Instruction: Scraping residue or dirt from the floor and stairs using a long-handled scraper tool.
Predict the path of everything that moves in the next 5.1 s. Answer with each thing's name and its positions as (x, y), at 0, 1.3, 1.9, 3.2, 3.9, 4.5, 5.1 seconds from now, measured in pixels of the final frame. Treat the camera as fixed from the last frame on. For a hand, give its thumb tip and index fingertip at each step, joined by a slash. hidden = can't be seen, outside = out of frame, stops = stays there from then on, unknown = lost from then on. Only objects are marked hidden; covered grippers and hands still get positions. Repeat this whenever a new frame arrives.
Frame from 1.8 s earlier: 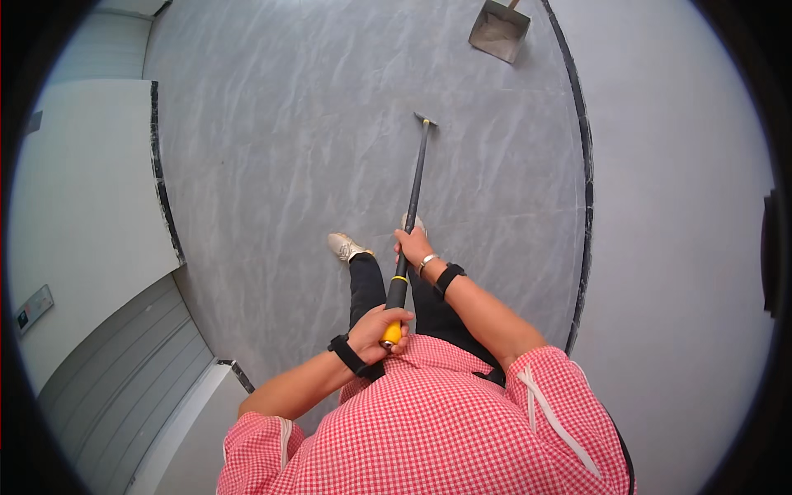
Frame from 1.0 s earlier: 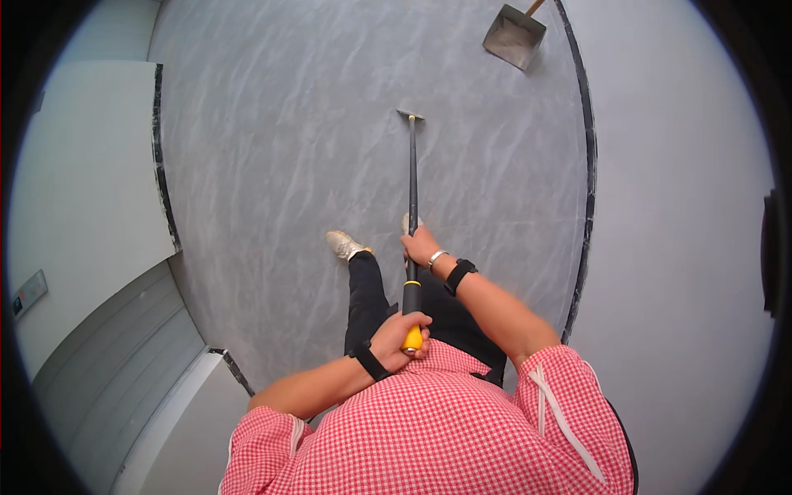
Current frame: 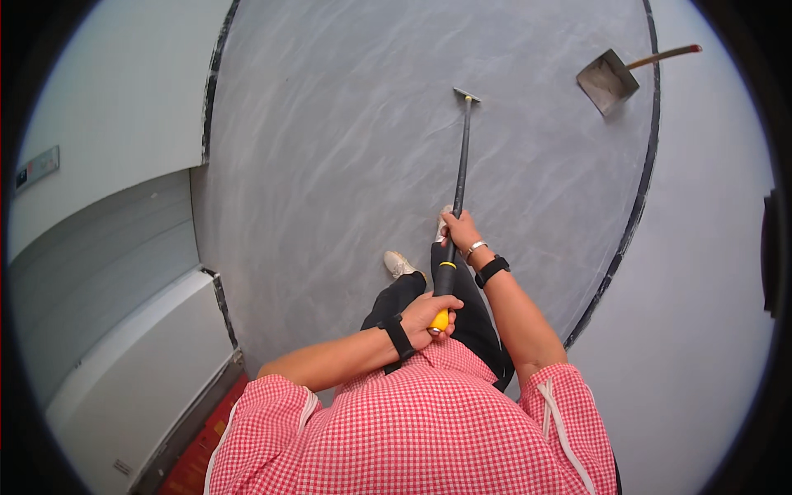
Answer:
long-handled black and yellow floor scraper: (459, 200) (347, 246) (342, 247) (322, 217) (338, 216) (346, 200) (349, 211)
left hand: (460, 302)/(451, 302) (357, 329)/(356, 334) (343, 334)/(343, 339) (330, 302)/(329, 312) (335, 310)/(336, 313) (345, 291)/(344, 294) (345, 299)/(344, 301)
right hand: (443, 214)/(450, 219) (356, 257)/(364, 261) (350, 259)/(359, 257) (334, 236)/(346, 236) (347, 237)/(359, 237) (356, 220)/(366, 220) (358, 226)/(370, 226)

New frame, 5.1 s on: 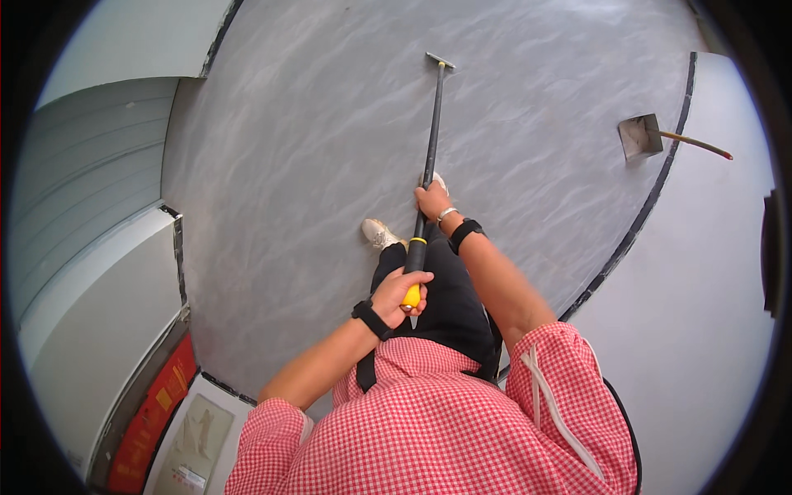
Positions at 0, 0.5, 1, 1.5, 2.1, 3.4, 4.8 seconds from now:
long-handled black and yellow floor scraper: (428, 174) (377, 218) (371, 228) (379, 214) (393, 204) (331, 288) (338, 193)
left hand: (428, 278)/(420, 279) (363, 324)/(358, 328) (355, 329)/(350, 333) (360, 312)/(359, 321) (364, 289)/(377, 306) (309, 389)/(322, 402) (304, 277)/(314, 285)
right hand: (417, 192)/(425, 196) (365, 238)/(375, 235) (360, 245)/(371, 244) (368, 227)/(380, 219) (384, 212)/(396, 207) (319, 326)/(331, 331) (325, 229)/(340, 228)

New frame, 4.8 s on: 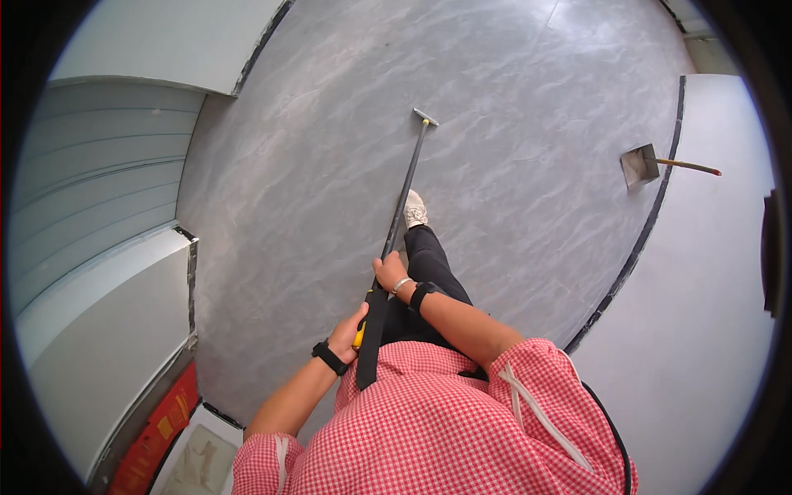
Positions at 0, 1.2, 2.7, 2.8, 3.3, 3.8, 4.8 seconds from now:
long-handled black and yellow floor scraper: (395, 224) (302, 183) (324, 130) (310, 136) (313, 121) (312, 134) (316, 159)
left hand: (367, 304)/(376, 312) (231, 246)/(237, 260) (259, 198)/(269, 212) (248, 205)/(259, 217) (257, 188)/(262, 210) (247, 203)/(254, 224) (227, 207)/(224, 230)
right hand: (376, 258)/(389, 258) (266, 213)/(280, 223) (299, 164)/(309, 176) (285, 175)/(295, 184) (294, 163)/(310, 164) (285, 178)/(301, 178) (272, 186)/(281, 197)

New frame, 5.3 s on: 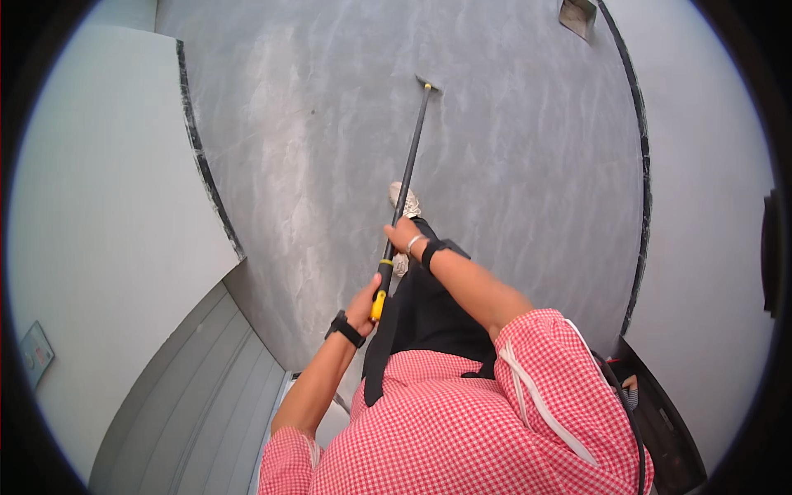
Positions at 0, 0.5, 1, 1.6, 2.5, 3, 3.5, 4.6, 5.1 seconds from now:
long-handled black and yellow floor scraper: (403, 194) (367, 254) (381, 217) (377, 201) (415, 189) (431, 180) (474, 153) (473, 98) (512, 81)
left hand: (377, 277)/(387, 295) (315, 354)/(320, 372) (314, 290)/(325, 310) (302, 265)/(307, 283) (352, 247)/(358, 274) (371, 236)/(381, 256) (425, 197)/(429, 223) (411, 110)/(405, 130) (466, 85)/(458, 100)
right hand: (388, 230)/(396, 235) (338, 295)/(349, 293) (348, 246)/(356, 246) (333, 230)/(336, 237) (373, 214)/(384, 220) (390, 200)/(401, 206) (439, 167)/(442, 175) (420, 108)/(417, 120) (474, 83)/(470, 97)

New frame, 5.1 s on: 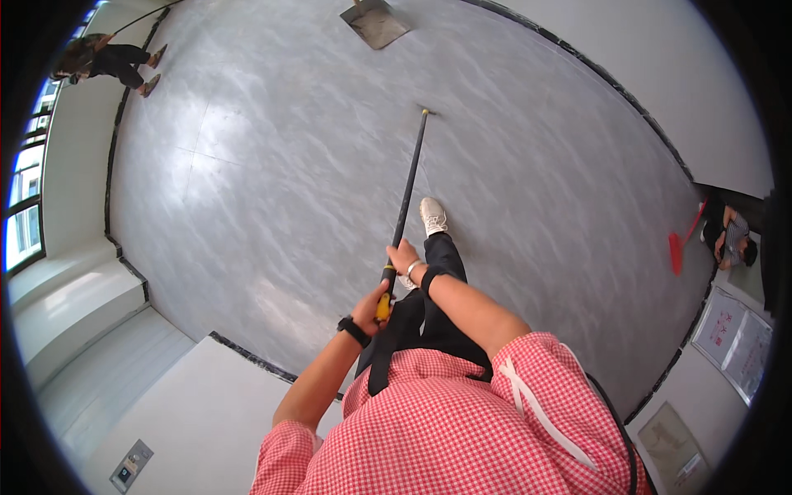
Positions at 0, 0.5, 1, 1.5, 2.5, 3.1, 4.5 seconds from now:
long-handled black and yellow floor scraper: (403, 213) (384, 230) (407, 171) (418, 113) (429, 73) (442, 53) (468, 92)
left hand: (384, 287)/(392, 302) (351, 320)/(359, 337) (375, 254)/(383, 269) (397, 169)/(407, 183) (403, 117)/(417, 129) (423, 91)/(437, 101) (403, 82)/(393, 96)
right hand: (388, 246)/(397, 248) (360, 280)/(363, 290) (387, 207)/(393, 216) (405, 140)/(409, 153) (406, 107)/(417, 115) (425, 82)/(434, 90) (419, 101)/(418, 117)

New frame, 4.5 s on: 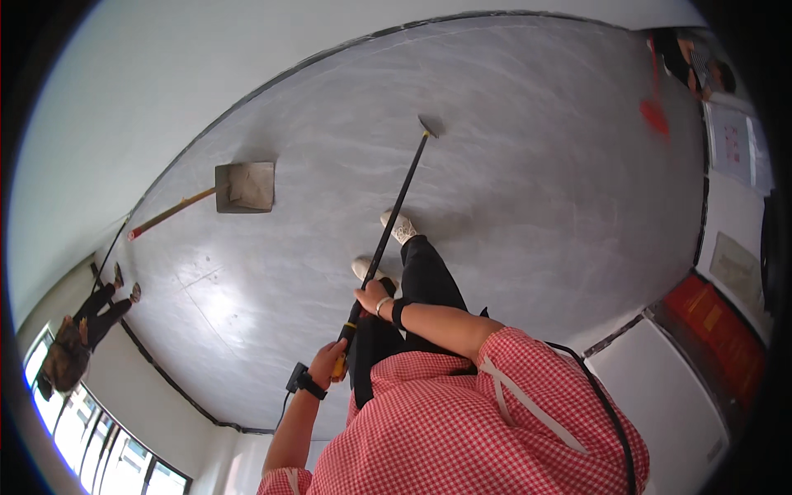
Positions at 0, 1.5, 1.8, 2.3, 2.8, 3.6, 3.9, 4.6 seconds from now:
long-handled black and yellow floor scraper: (381, 246) (437, 214) (422, 218) (423, 212) (419, 208) (431, 234) (490, 239) (512, 225)
left hand: (343, 341)/(347, 352) (378, 288)/(377, 299) (365, 294)/(365, 303) (362, 303)/(357, 300) (351, 287)/(350, 288) (327, 299)/(334, 290) (434, 279)/(422, 280) (458, 259)/(445, 262)
right hand: (355, 291)/(365, 296) (385, 231)/(385, 233) (371, 244)/(373, 242) (376, 235)/(375, 235) (374, 228)/(376, 227) (376, 236)/(382, 245) (449, 231)/(451, 236) (461, 222)/(460, 224)

